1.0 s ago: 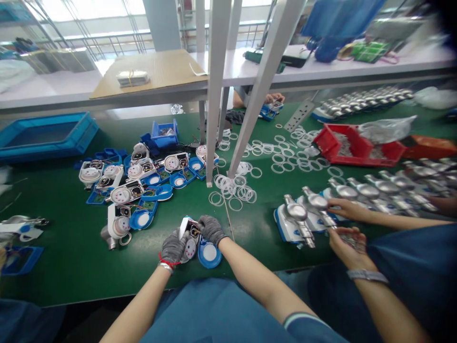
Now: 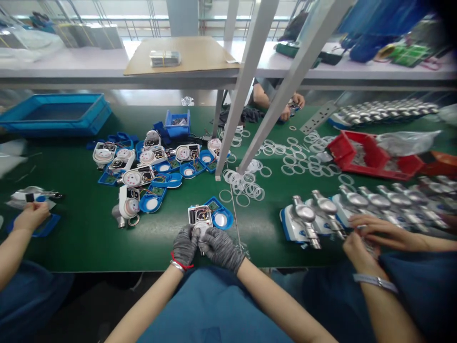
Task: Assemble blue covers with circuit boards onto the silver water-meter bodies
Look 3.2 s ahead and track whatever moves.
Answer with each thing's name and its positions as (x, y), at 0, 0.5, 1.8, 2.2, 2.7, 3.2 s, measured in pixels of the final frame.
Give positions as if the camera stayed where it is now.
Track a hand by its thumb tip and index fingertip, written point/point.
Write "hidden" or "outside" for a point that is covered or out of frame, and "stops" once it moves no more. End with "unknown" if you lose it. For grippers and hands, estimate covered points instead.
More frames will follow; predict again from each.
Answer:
blue cover with circuit board: (219, 214) (219, 214) (219, 210) (211, 216) (204, 218) (199, 223)
right hand: (205, 242)/(203, 236) (211, 222)/(210, 226) (228, 211)/(222, 210) (213, 212)/(211, 202) (201, 214)/(206, 204) (197, 223)/(202, 208)

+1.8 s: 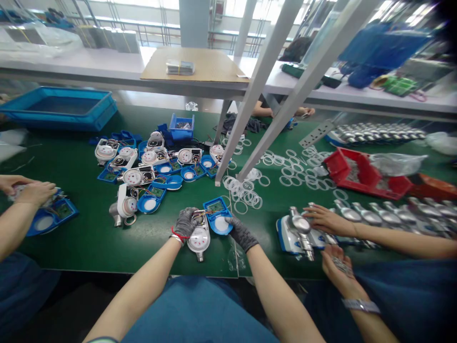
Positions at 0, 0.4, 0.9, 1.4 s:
blue cover with circuit board: (218, 216) (194, 221) (166, 222) (152, 225)
left hand: (200, 219)/(198, 212) (198, 219)/(196, 211) (189, 225)/(190, 222) (190, 221)/(191, 218)
right hand: (227, 218)/(220, 216) (212, 218)/(210, 208) (200, 219)/(205, 209) (196, 228)/(201, 213)

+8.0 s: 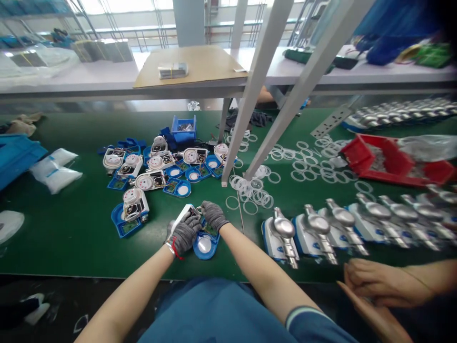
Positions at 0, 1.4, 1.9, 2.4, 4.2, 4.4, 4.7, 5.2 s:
silver water-meter body: (185, 225) (186, 225) (194, 230) (198, 238) (200, 242) (200, 241) (201, 241) (196, 242)
blue cover with circuit board: (206, 240) (206, 240) (206, 240) (206, 240) hidden (210, 228) (198, 230) (188, 231)
white gasket ring: (233, 202) (233, 202) (235, 202) (198, 244) hidden hidden hidden hidden
left hand: (198, 233)/(204, 228) (186, 216)/(182, 210) (193, 218)/(194, 217) (190, 231)/(191, 228) (206, 225)/(202, 214) (201, 223)/(199, 214) (196, 223)/(197, 215) (189, 233)/(192, 229)
right hand: (203, 208)/(203, 209) (199, 211)/(198, 212) (236, 209)/(235, 208) (200, 246)/(200, 244) unknown

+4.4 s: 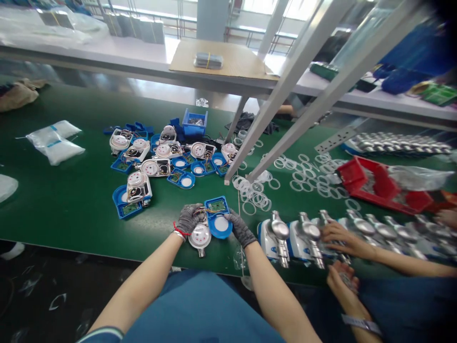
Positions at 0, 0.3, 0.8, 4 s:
silver water-meter body: (200, 232) (200, 232) (197, 231) (216, 232)
blue cover with circuit board: (218, 217) (210, 217) (201, 217) (212, 251)
left hand: (203, 215)/(201, 206) (198, 214)/(200, 207) (192, 222)/(194, 218) (208, 259)/(212, 244)
right hand: (225, 214)/(219, 210) (214, 214)/(212, 203) (204, 214)/(207, 202) unknown

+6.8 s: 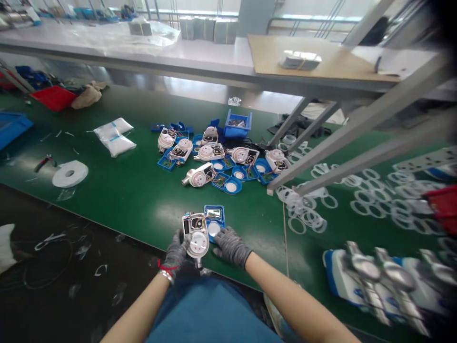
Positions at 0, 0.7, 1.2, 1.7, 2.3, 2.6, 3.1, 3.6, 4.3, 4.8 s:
silver water-meter body: hidden (220, 226) (225, 226) (225, 226) (224, 226) (221, 226) (219, 226) (220, 227) (225, 237) (222, 237)
blue cover with circuit board: (215, 223) (242, 243) (239, 225) (239, 225) (239, 225) (239, 225) (239, 225) (238, 223) (243, 227) (246, 228)
white gasket ring: (297, 225) (297, 225) (297, 225) (248, 227) (213, 232) (212, 233) (211, 232) hidden hidden hidden
right hand: (215, 246)/(215, 239) (243, 260)/(239, 257) (279, 234)/(281, 228) (255, 238)/(251, 235) (218, 236)/(218, 229) (222, 229)/(221, 227) (222, 224)/(219, 227) (233, 224)/(234, 224) (252, 228)/(243, 218) (257, 228)/(245, 218)

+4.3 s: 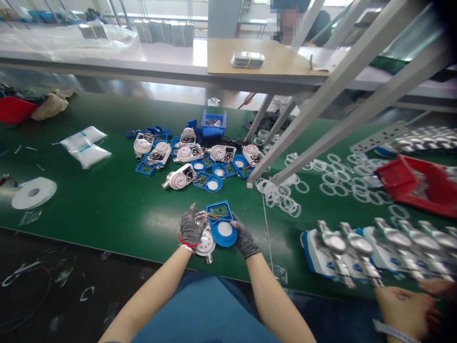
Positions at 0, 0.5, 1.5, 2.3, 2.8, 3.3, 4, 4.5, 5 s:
blue cover with circuit board: (222, 224) (225, 224) (213, 223) (212, 225) (210, 226) (206, 224) stops
left hand: (204, 218)/(195, 205) (207, 219)/(203, 205) (200, 225)/(202, 217) (200, 220)/(201, 219) (196, 225)/(197, 222) (195, 229)/(198, 222) (200, 228)/(197, 221) (203, 220)/(202, 219) (204, 223)/(200, 219)
right hand: (231, 223)/(223, 214) (234, 222)/(225, 214) (214, 224)/(216, 209) (212, 224)/(213, 210) (206, 226)/(212, 210) stops

